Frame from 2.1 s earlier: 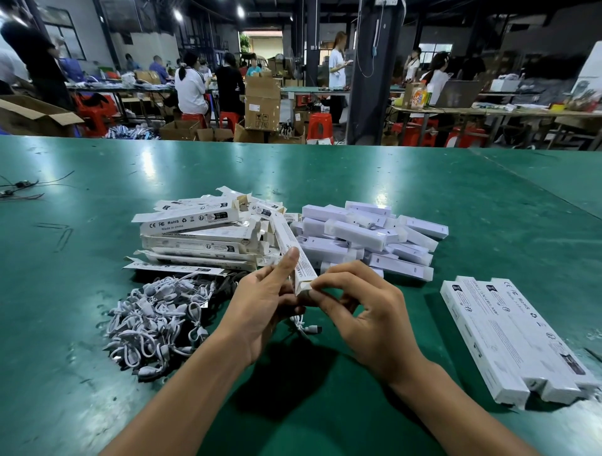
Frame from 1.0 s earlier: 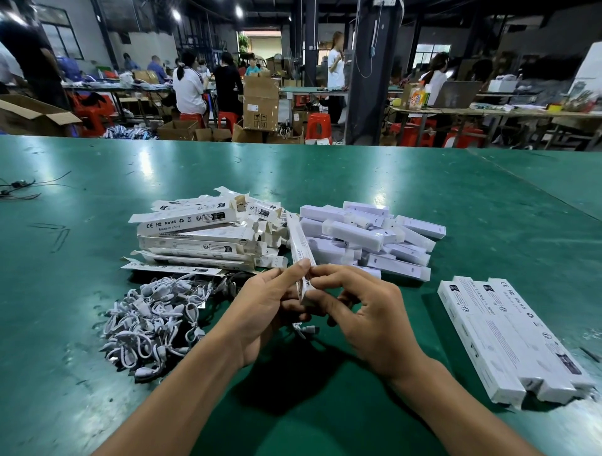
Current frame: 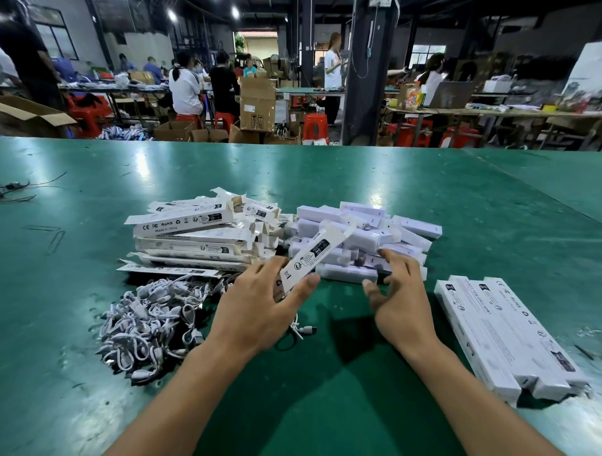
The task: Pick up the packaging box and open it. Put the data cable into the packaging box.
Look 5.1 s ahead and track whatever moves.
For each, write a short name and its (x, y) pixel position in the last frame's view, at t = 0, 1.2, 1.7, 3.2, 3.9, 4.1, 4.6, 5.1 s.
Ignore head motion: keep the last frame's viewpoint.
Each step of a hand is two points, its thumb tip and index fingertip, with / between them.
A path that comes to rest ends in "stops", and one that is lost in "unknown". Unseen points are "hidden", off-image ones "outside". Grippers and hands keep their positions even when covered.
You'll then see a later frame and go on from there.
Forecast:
white printed packaging box: (306, 262) (314, 283) (311, 284) (306, 281) (320, 323) (320, 325) (324, 335) (334, 338)
lavender rectangular device: (346, 274) (359, 255) (373, 255) hidden hidden hidden hidden hidden
left hand: (315, 278)/(290, 267) (311, 297)/(296, 282) (309, 296)/(296, 284) (314, 294)/(300, 275) (349, 299)/(332, 241) (346, 297)/(328, 245) (345, 301)/(330, 253) (354, 307)/(330, 253)
right hand: (365, 284)/(376, 251) (388, 247)/(385, 243) (408, 241)/(397, 237) (337, 266)/(341, 257) (336, 264)/(326, 240) (334, 266)/(327, 242) (331, 268)/(333, 247) (338, 254)/(330, 250)

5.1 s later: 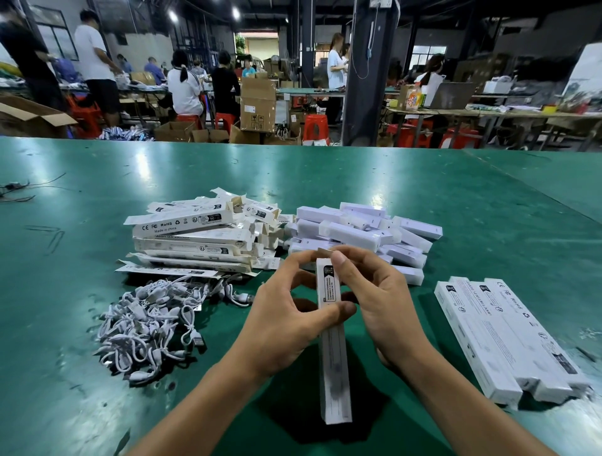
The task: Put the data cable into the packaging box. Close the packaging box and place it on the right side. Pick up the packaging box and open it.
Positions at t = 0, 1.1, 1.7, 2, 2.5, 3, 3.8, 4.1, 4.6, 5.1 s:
white printed packaging box: (333, 340) (327, 360) (316, 294) (368, 309) (419, 332) (446, 325) stops
white printed packaging box: hidden hidden hidden hidden hidden (215, 235) (215, 235) (215, 235) (256, 230) (265, 231)
left hand: (354, 308)/(330, 254) (351, 326)/(334, 272) (287, 250)/(291, 255) (289, 271)/(292, 274) (286, 287)/(287, 292) (297, 306)/(296, 286) (276, 278)/(275, 281) (254, 269)/(258, 274) (281, 254)/(287, 260) (282, 258)/(293, 257)
right hand: (338, 254)/(330, 251) (333, 272)/(336, 283) (302, 302)/(303, 262) (357, 311)/(362, 278) (352, 295)/(357, 303) (324, 298)/(326, 297) (286, 277)/(287, 278) (250, 260)/(252, 257) (299, 247)/(294, 250) (309, 290)/(304, 286)

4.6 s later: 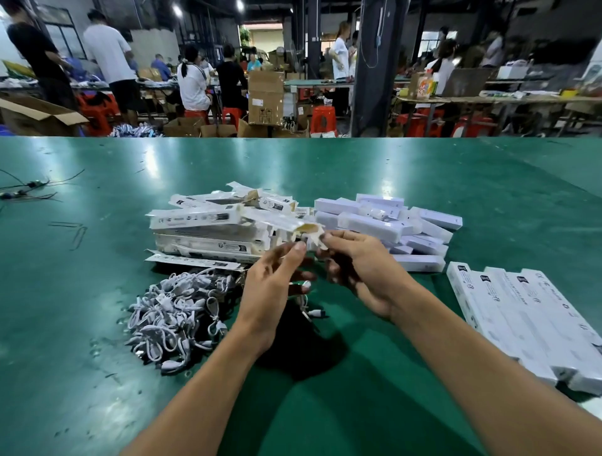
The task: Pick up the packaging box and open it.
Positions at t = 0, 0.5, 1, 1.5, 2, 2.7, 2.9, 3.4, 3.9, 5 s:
white printed packaging box: (277, 222) (287, 223) (284, 239) (291, 238) (311, 246) (313, 239) (307, 241) (313, 239) (309, 231) (317, 243)
left hand: (305, 245)/(309, 252) (306, 249)/(315, 248) (297, 244)/(304, 242) (305, 249)/(303, 241) (312, 252)/(314, 235) (320, 271)/(313, 234) (315, 265)/(304, 231) (313, 264)/(318, 235) (327, 268)/(317, 234) (324, 259)/(327, 245)
right hand: (320, 238)/(316, 242) (332, 281)/(326, 278) (342, 258)/(342, 260) (371, 250)/(383, 219) (329, 276)/(321, 252) (335, 270)/(335, 259) (333, 281)/(326, 267) (327, 269)/(337, 269) (332, 262)/(329, 259) (332, 267)/(329, 255)

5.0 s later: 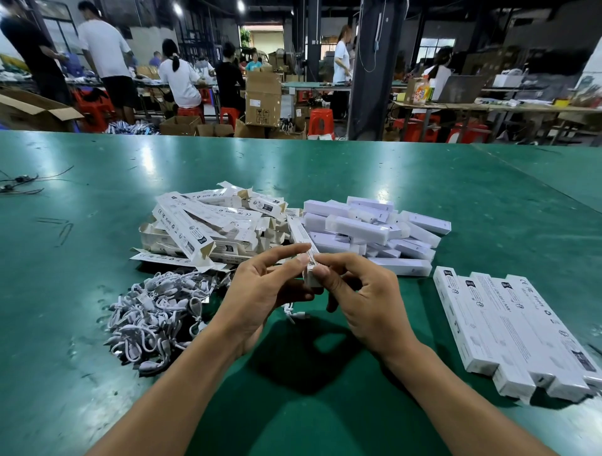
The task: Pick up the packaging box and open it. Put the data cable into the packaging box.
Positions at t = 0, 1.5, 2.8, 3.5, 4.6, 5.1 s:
white printed packaging box: (302, 244) (315, 279) (304, 284) (304, 278) stops
lavender rectangular device: (357, 229) (357, 229) (357, 229) (369, 246) stops
left hand: (307, 260)/(312, 247) (316, 293)/(311, 261) (303, 294)/(305, 271) (306, 287)/(303, 269) (309, 289)/(305, 261) (311, 288)/(305, 258)
right hand: (317, 269)/(314, 257) (363, 253)/(364, 243) (338, 264)/(336, 257) (389, 237)/(389, 235) (391, 242)/(391, 235) (373, 242)/(387, 234)

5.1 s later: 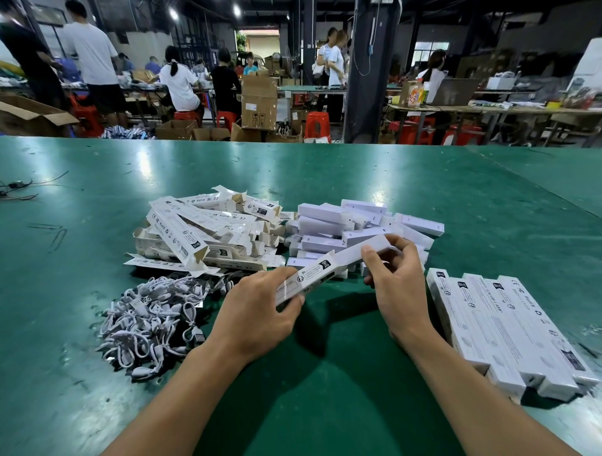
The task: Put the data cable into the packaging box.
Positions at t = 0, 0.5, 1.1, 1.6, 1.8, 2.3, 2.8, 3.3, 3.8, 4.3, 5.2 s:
white printed packaging box: (299, 281) (298, 265) (255, 262) (275, 273) (274, 278) (270, 282) (264, 272) (280, 269) (298, 278) (294, 281) (294, 285)
coiled white data cable: hidden hidden (277, 285) (300, 290) (308, 283) (308, 274) (300, 265) (312, 265) (348, 246) hidden hidden
left hand: (305, 291)/(298, 262) (302, 279)/(292, 258) (264, 288)/(253, 279) (284, 290)/(276, 277) (297, 285)/(286, 269) (303, 276)/(295, 270) (298, 263)/(287, 259) (309, 260)/(295, 255) (309, 281)/(298, 261) (306, 286)/(300, 260) (311, 285)/(310, 249)
right hand: (366, 245)/(379, 236) (344, 242)/(338, 236) (291, 309)/(286, 300) (300, 295)/(298, 275) (309, 281)/(308, 273) (315, 268)/(314, 265) (299, 275)/(296, 267) (311, 264)/(303, 264) (351, 249)/(344, 249) (335, 257)/(335, 249) (334, 258)/(326, 240)

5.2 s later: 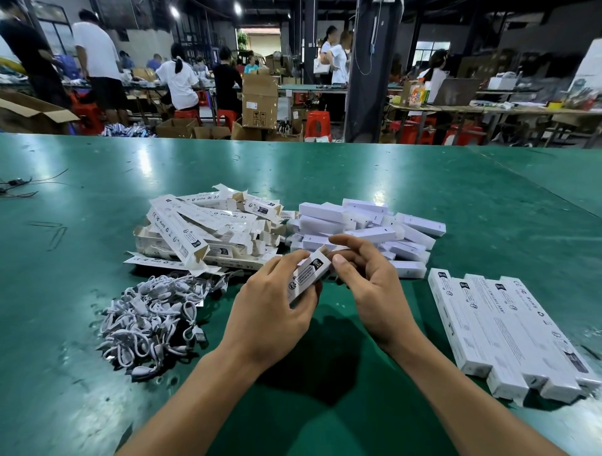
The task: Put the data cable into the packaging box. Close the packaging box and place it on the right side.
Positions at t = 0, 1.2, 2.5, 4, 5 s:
white printed packaging box: (295, 285) (293, 280) (300, 285) (293, 286) (391, 361)
left hand: (312, 285)/(312, 249) (307, 287)/(312, 240) (313, 289)/(313, 246) (312, 289)/(312, 256) (331, 315)/(340, 303)
right hand: (336, 258)/(328, 240) (328, 263)/(325, 248) (331, 261)/(325, 257) (321, 265)/(325, 268) (360, 290)/(348, 269)

